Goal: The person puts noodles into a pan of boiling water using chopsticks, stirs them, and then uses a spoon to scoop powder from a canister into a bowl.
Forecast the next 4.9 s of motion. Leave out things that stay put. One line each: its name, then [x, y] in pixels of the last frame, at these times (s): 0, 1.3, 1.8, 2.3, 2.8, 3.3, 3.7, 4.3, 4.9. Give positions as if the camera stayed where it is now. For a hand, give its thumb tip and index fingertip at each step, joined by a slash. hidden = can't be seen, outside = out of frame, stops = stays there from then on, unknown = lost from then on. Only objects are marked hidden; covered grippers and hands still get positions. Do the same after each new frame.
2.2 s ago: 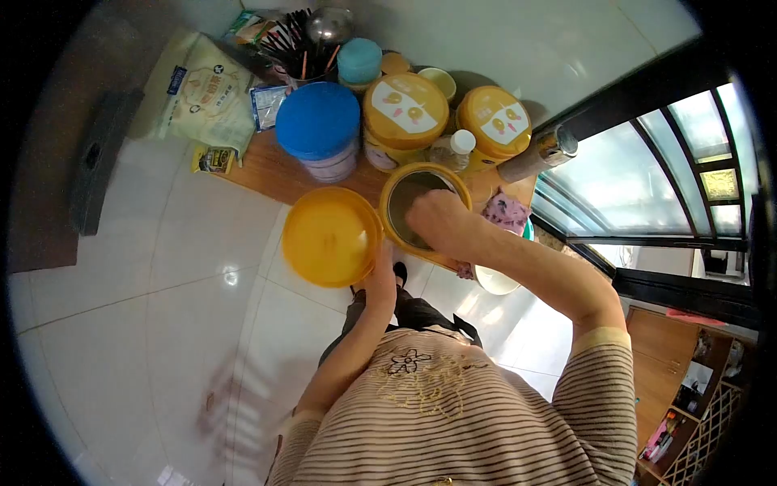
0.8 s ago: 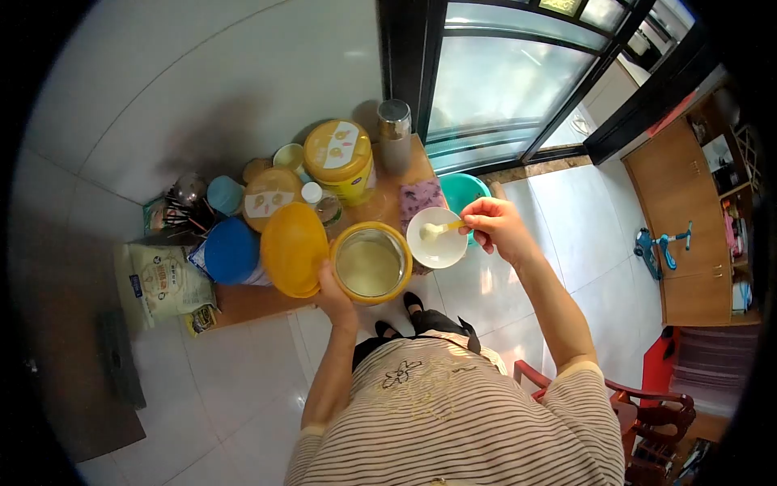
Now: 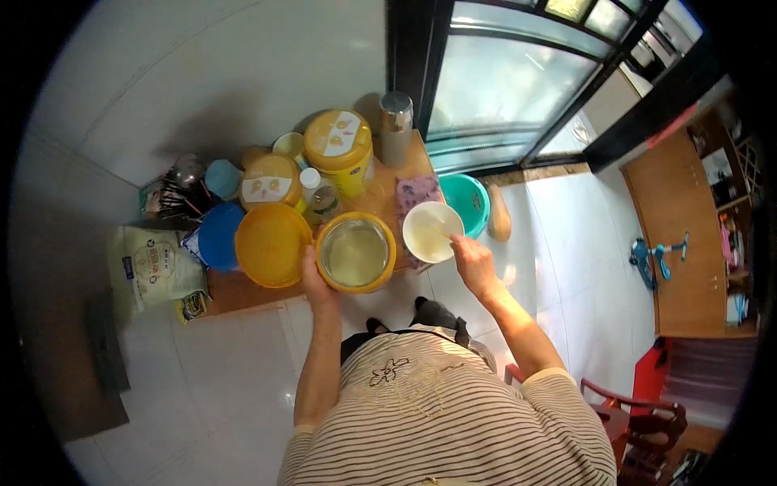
powder canister with hinged yellow lid: [354, 253] [387, 252] [388, 247] [386, 247] [387, 252] [385, 252] [392, 245] [387, 247] [376, 248]
small yellow measuring scoop: [442, 234] [394, 255] [446, 215] [442, 230] [445, 226] [449, 221] [452, 217] [451, 226] [443, 230]
left hand: [307, 247]/[321, 231] [371, 231]/[357, 210] [363, 233]/[350, 213] [358, 232]/[345, 215] [383, 233]/[365, 213] [398, 231]/[380, 212] [388, 230]/[369, 208] [382, 233]/[365, 216] [403, 238]/[381, 222]
right hand: [457, 246]/[455, 238] [406, 242]/[404, 243] [467, 211]/[462, 210] [462, 243]/[461, 234] [409, 259]/[403, 253] [411, 244]/[408, 245] [473, 208]/[468, 209] [470, 236]/[467, 228] [394, 267]/[390, 263]

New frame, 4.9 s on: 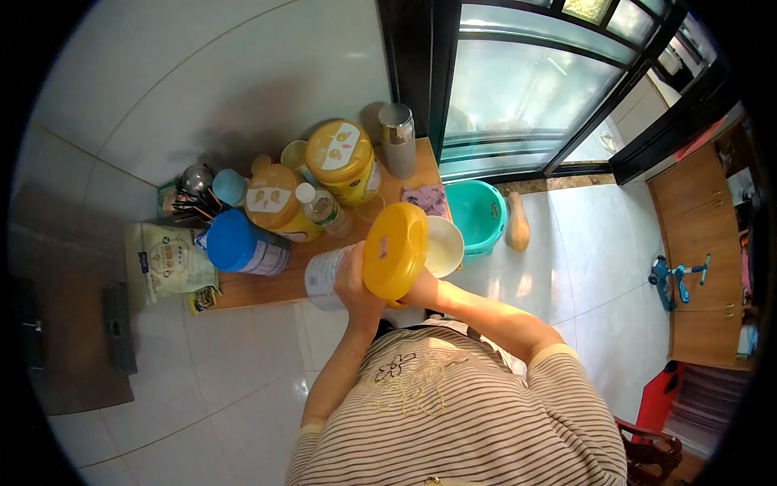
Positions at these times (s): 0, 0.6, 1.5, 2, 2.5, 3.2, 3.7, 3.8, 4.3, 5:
powder canister with hinged yellow lid: [359, 267] [360, 261] [364, 261] [356, 263] [363, 265] [364, 260] [346, 282] [344, 290] [569, 325] [697, 286]
small yellow measuring scoop: [437, 248] [426, 253] [437, 241] [427, 250] [416, 260] [440, 239] [365, 284] [369, 294] [552, 311] hidden
left hand: [388, 259]/[366, 243] [391, 252]/[369, 236] [373, 248]/[356, 235] [384, 257]/[364, 242] [381, 252]/[361, 238] [331, 256]/[323, 246] [305, 278]/[302, 265] [297, 283]/[299, 266] [570, 293]/[566, 267] [711, 300]/[715, 285]
right hand: [384, 283]/[380, 278] [435, 248]/[432, 249] [458, 255]/[455, 248] [371, 278]/[368, 271] [437, 252]/[432, 253] [461, 249]/[460, 242] [386, 271]/[379, 247] [413, 277]/[409, 253] [566, 296]/[551, 282] [679, 296]/[671, 286]

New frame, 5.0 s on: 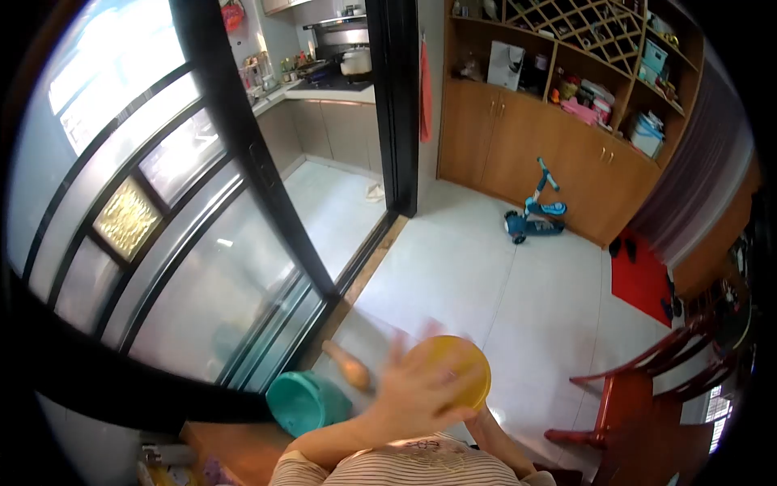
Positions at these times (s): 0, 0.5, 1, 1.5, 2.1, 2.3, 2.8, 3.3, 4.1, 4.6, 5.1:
powder canister with hinged yellow lid: [453, 377] [529, 224] [518, 131] [520, 81] [528, 77] stops
left hand: [469, 406]/[469, 369] [517, 189]/[502, 186] [513, 111]/[511, 119] [516, 72]/[513, 75] [531, 57]/[533, 65] [525, 79]/[525, 84] [446, 193]/[445, 197] [401, 312]/[399, 317] outside outside outside
right hand: [473, 364]/[453, 361] [540, 242]/[526, 240] [540, 141]/[536, 144] [536, 90]/[536, 95] [540, 90]/[539, 95] [539, 97]/[539, 100] [455, 156]/[451, 160] [387, 239]/[381, 242] [315, 402]/[311, 396] [305, 414]/[301, 409] [332, 423]/[331, 414]

